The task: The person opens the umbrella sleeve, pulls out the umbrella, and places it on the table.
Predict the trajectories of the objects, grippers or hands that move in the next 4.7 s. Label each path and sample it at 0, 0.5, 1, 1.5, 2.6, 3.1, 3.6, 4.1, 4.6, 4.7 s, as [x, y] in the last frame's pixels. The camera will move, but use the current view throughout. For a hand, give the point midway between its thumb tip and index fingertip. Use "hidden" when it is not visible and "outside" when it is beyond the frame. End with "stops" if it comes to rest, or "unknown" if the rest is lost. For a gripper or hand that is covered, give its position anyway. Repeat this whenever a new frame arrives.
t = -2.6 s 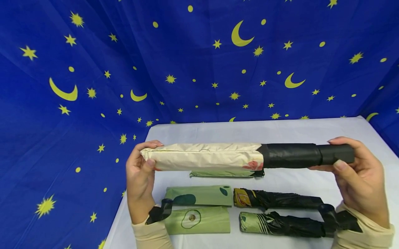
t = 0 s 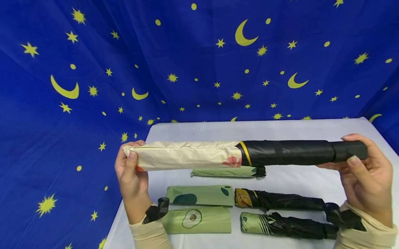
cream floral umbrella sleeve: [184, 156] [175, 155] [170, 169] [195, 177] [203, 175] stops
black and yellow folded umbrella: [291, 152] [299, 154] [316, 173] [279, 185] [274, 185] stops
green leaf-print umbrella sleeve: [224, 172] [224, 172] [224, 172] [224, 172] [224, 172] [223, 172] [220, 154] [218, 129] [249, 136] [254, 138]
black and pink folded umbrella: [261, 171] [261, 171] [261, 171] [261, 171] [261, 171] [259, 171] [268, 150] [276, 135] [299, 140] [302, 142]
left hand: [135, 150] [126, 148] [131, 153] [166, 166] [192, 161] [198, 167] [187, 147] [171, 135] [185, 138] [186, 138]
right hand: [342, 146] [353, 147] [357, 164] [310, 176] [263, 166] [258, 167] [271, 142] [281, 137] [287, 141] [287, 142]

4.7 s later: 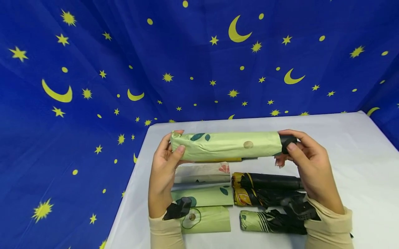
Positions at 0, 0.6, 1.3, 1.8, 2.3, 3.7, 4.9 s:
green leaf-print umbrella sleeve: [226, 146] [225, 146] [223, 146] [222, 146] [217, 145] [208, 144] [202, 144]
black and pink folded umbrella: [287, 144] [287, 143] [287, 142] [287, 140] [284, 140] [279, 139] [278, 138]
left hand: [181, 139] [180, 141] [176, 141] [175, 141] [172, 139] [164, 138] [158, 139]
right hand: [282, 140] [286, 139] [291, 137] [298, 135] [304, 134] [315, 133] [321, 132]

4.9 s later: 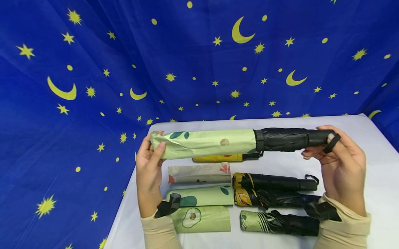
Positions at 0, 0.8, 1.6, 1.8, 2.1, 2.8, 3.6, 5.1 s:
green leaf-print umbrella sleeve: [204, 144] [201, 144] [199, 143] [198, 144] [198, 144] [194, 142] [194, 140] [194, 165]
black and pink folded umbrella: [279, 139] [279, 139] [279, 139] [281, 139] [283, 139] [289, 138] [304, 137] [276, 167]
left hand: [161, 138] [158, 138] [156, 138] [156, 138] [156, 138] [152, 138] [151, 136] [168, 161]
right hand: [322, 133] [327, 133] [335, 132] [337, 132] [340, 132] [347, 132] [363, 133] [313, 164]

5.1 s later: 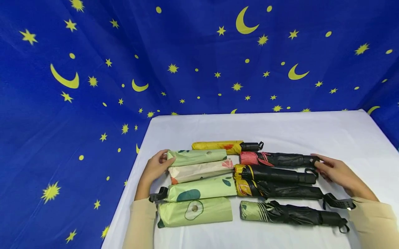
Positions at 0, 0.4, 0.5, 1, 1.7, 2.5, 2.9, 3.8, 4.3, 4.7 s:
yellow umbrella sleeve: [217, 146] [217, 146] [217, 146] [216, 144] [226, 131] [233, 134] [232, 138] [228, 138] stops
black and green folded umbrella: [250, 147] [250, 147] [250, 147] [246, 145] [283, 129] [288, 139] [289, 141] [288, 139] stops
left hand: [169, 153] [176, 140] [184, 138] [200, 138] [194, 129] [190, 139] [188, 143] [186, 143] [182, 142] [181, 142]
right hand: [313, 158] [296, 140] [281, 140] [253, 144] [287, 123] [292, 136] [296, 137] [304, 134] [309, 132] [313, 131]

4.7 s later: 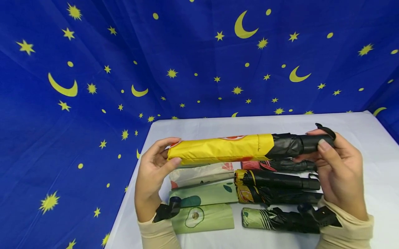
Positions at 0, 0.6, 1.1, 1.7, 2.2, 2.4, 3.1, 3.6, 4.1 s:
yellow umbrella sleeve: [221, 149] [219, 149] [217, 147] [215, 147] [214, 145] [215, 145] [213, 144] [210, 144] [206, 143]
left hand: [178, 150] [176, 149] [174, 149] [173, 147] [171, 146] [170, 145] [165, 144] [164, 144] [160, 144]
right hand: [314, 138] [319, 137] [321, 137] [322, 137] [323, 136] [324, 136] [332, 134] [335, 134] [342, 134]

